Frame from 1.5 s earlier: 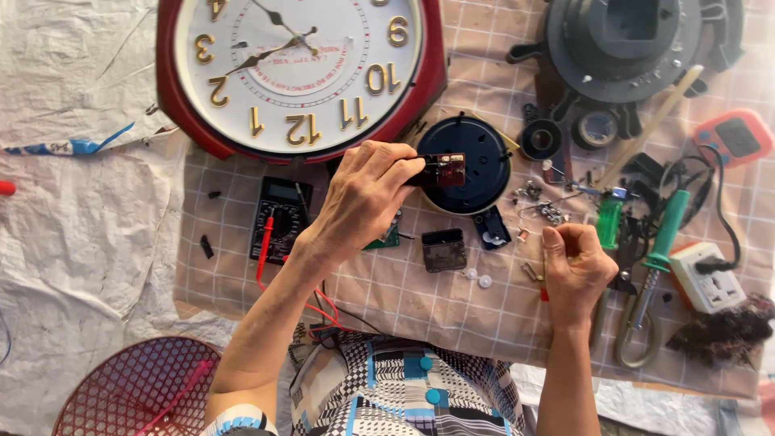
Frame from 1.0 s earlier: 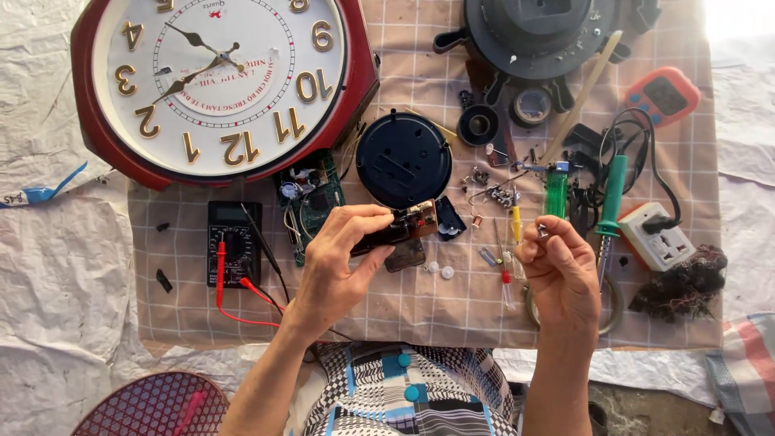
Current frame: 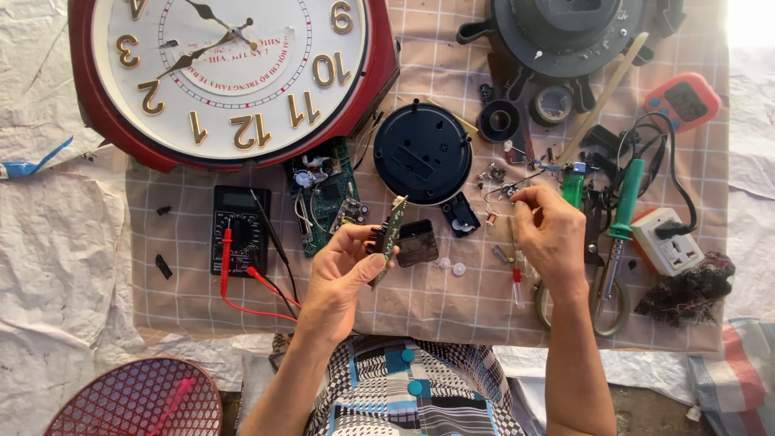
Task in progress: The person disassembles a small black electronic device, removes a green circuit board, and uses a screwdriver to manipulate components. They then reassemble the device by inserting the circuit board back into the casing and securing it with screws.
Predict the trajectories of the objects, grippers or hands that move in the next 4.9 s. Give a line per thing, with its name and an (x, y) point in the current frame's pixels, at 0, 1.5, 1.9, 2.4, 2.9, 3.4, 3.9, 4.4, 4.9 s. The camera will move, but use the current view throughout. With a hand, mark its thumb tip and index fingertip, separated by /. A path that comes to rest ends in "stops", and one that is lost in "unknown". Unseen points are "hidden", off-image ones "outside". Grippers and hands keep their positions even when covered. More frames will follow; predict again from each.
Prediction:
long green circuit board: (389, 241) (420, 264) (424, 268) (428, 271) (404, 266) (402, 272) (392, 258) (401, 254) (402, 262)
black and grey button casing: (377, 240) hidden hidden hidden hidden hidden hidden hidden (389, 255)
screwdriver with red and clear handle: (517, 275) (517, 275) (517, 275) (517, 275) (517, 275) (518, 276) (520, 278) (531, 292) (495, 329)
small metal screw: (512, 199) (513, 239) (506, 247) (497, 251) (541, 241) (498, 211) hidden hidden hidden
left hand: (385, 257)/(380, 231) (405, 271)/(417, 223) (411, 274)/(427, 230) (415, 278)/(429, 229) (398, 275)/(415, 234) (398, 279)/(412, 243) (386, 266)/(400, 230) (384, 256)/(420, 224) (388, 264)/(418, 231)
right hand: (519, 203)/(512, 202) (513, 243)/(522, 236) (510, 251)/(518, 245) (502, 259)/(510, 251) (545, 237)/(558, 240) (496, 211)/(507, 213) (502, 299)/(528, 288) (539, 302)/(535, 291) (492, 335)/(489, 323)

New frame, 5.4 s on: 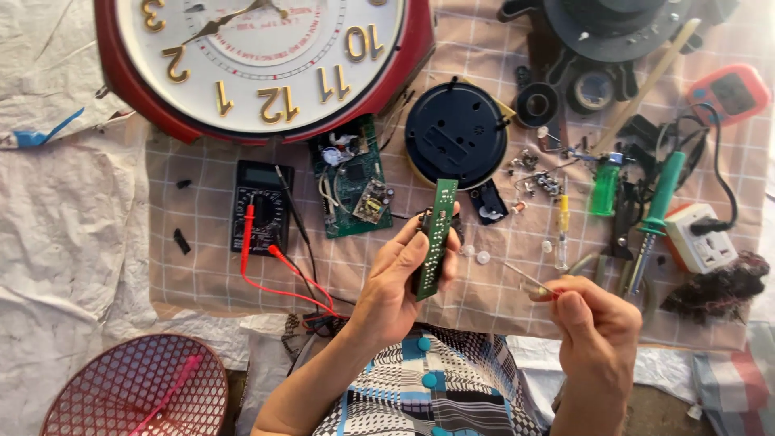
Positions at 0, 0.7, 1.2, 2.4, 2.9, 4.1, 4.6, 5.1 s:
long green circuit board: (437, 239) (560, 254) (549, 193) (544, 218) (512, 235) (501, 236) (532, 245) (490, 226)
black and grey button casing: (425, 230) (538, 260) (534, 200) hidden hidden (490, 223) (507, 254) (474, 232)
screwdriver with red and clear handle: (550, 293) (582, 294) (616, 276) (621, 296) (568, 303) (557, 305) (547, 312) (547, 312)
left hand: (425, 236)/(453, 207) (590, 292)/(575, 239) (570, 221)/(560, 184) (545, 194)/(574, 209) (510, 214)/(538, 221) (501, 222)/(528, 211) (534, 271)/(536, 223) (489, 235)/(504, 222)
right hand: (565, 295)/(542, 288) (600, 293)/(566, 304) (613, 276)/(618, 271) (634, 302)/(609, 284) (578, 304)/(564, 295) (565, 302)/(549, 296) (557, 314)/(523, 321) (545, 315)/(547, 302)

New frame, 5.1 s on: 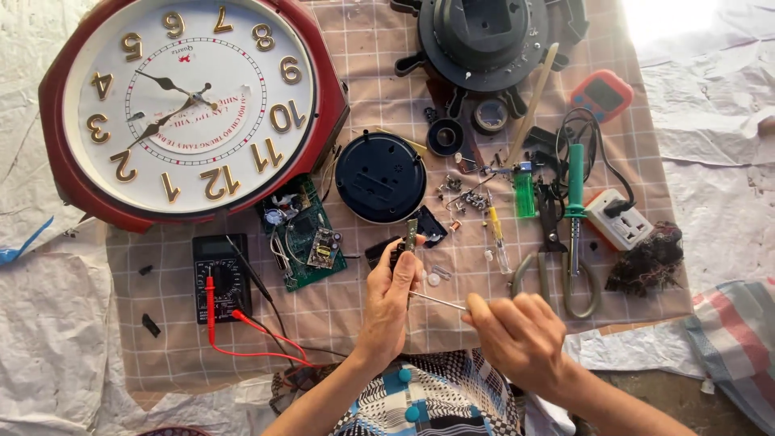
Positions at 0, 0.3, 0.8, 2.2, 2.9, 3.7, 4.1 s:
long green circuit board: (409, 246) (432, 280) (385, 241) (360, 283) (358, 290) (363, 282) (365, 285)
black and grey button casing: (397, 254) (415, 289) (377, 251) hidden hidden hidden hidden
screwdriver with red and clear handle: (467, 310) (468, 317) (448, 292) (428, 305) (422, 308) (434, 299) (445, 319)
pink digital timer: (601, 96) (601, 96) (601, 96) (601, 96) (585, 82) stops
left hand: (407, 254)/(424, 240) (429, 306)/(435, 258) (389, 248)/(394, 225) (392, 291)/(386, 270) (387, 296)/(381, 276) (393, 289)/(388, 267) (336, 281)/(389, 263)
right hand: (465, 314)/(468, 302) (472, 313)/(454, 331) (445, 289)/(450, 287) (623, 78)/(629, 54) (609, 81)/(577, 70) (488, 324)/(449, 273) (449, 324)/(431, 320)

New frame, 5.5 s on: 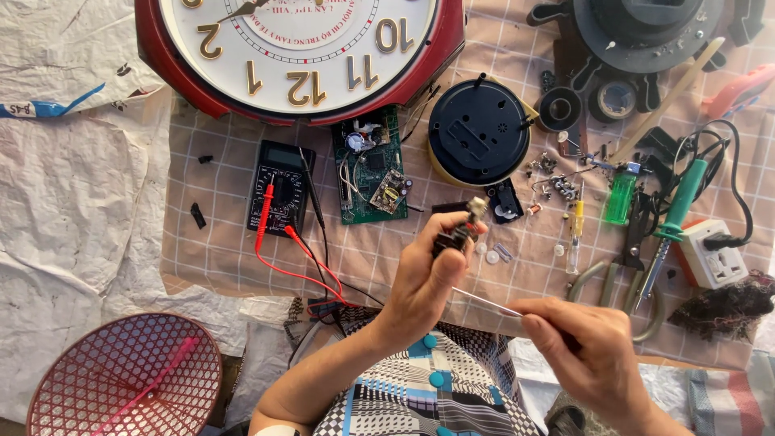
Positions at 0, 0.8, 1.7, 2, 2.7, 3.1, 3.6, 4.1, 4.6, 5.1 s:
long green circuit board: (466, 233) (464, 229) (451, 228) (457, 222) (460, 220) (457, 227) (473, 233) (476, 236) (489, 241) (495, 244)
black and grey button casing: (448, 243) (447, 243) (434, 238) (442, 233) (446, 226) (445, 237) (463, 233) (466, 235) (481, 238) (483, 242)
screwdriver with red and clear handle: (522, 316) (505, 306) (519, 303) (524, 302) (529, 310) (571, 282) (531, 271) (515, 268) (528, 273) (531, 268)
left hand: (456, 256)/(482, 231) (458, 249)/(470, 242) (489, 258)/(464, 227) (480, 238)/(469, 221) (442, 235)/(474, 218) (447, 224)/(473, 195) (465, 237)/(464, 198) (474, 243)/(474, 200) (488, 247)/(489, 205) (496, 253)/(499, 209)

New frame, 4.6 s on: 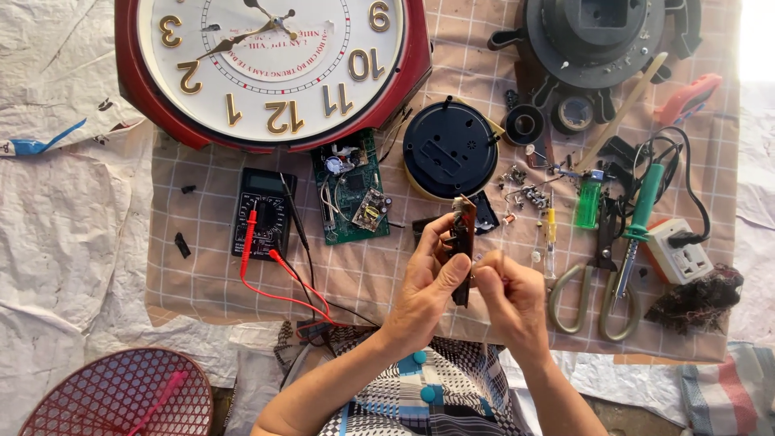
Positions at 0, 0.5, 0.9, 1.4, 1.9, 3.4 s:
long green circuit board: (466, 251) (472, 253) (467, 249) (467, 249) (467, 253) (533, 211)
black and grey button casing: (457, 248) (459, 251) (457, 248) (457, 248) (458, 252) (427, 251)
screwdriver with red and clear handle: (503, 279) (506, 274) (495, 279) (498, 273) (496, 277) (533, 288)
left hand: (463, 256)/(463, 217) (471, 261)/(472, 220) (466, 255)/(466, 211) (467, 258)/(464, 216) (466, 253)/(465, 215) (420, 237)/(434, 214)
right hand: (479, 271)/(478, 289) (484, 274)/(475, 290) (477, 273)/(469, 273) (478, 267)/(466, 277) (469, 271)/(466, 277) (525, 278)/(530, 268)

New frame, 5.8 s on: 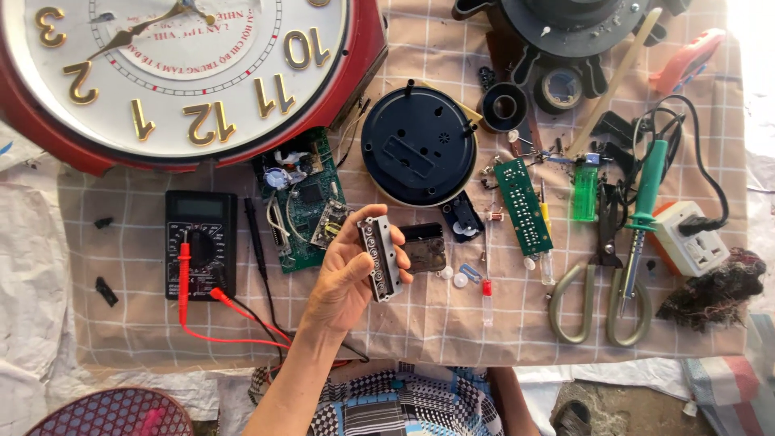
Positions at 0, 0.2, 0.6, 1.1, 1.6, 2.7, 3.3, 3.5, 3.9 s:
long green circuit board: (523, 207) (523, 207) (523, 207) (523, 207) (523, 207) (523, 207) (529, 219) (536, 222) (581, 250)
black and grey button casing: (380, 258) (382, 256) (382, 258) (377, 258) (370, 268) (551, 335) (643, 372) (643, 373) (633, 371)
left hand: (370, 258)/(384, 207) (368, 256)/(384, 207) (372, 261)/(386, 210) (362, 262)/(378, 215) (353, 271)/(374, 222) (538, 320)/(577, 275) (526, 191)/(539, 192) (525, 189)/(532, 196) (549, 267)/(575, 249)

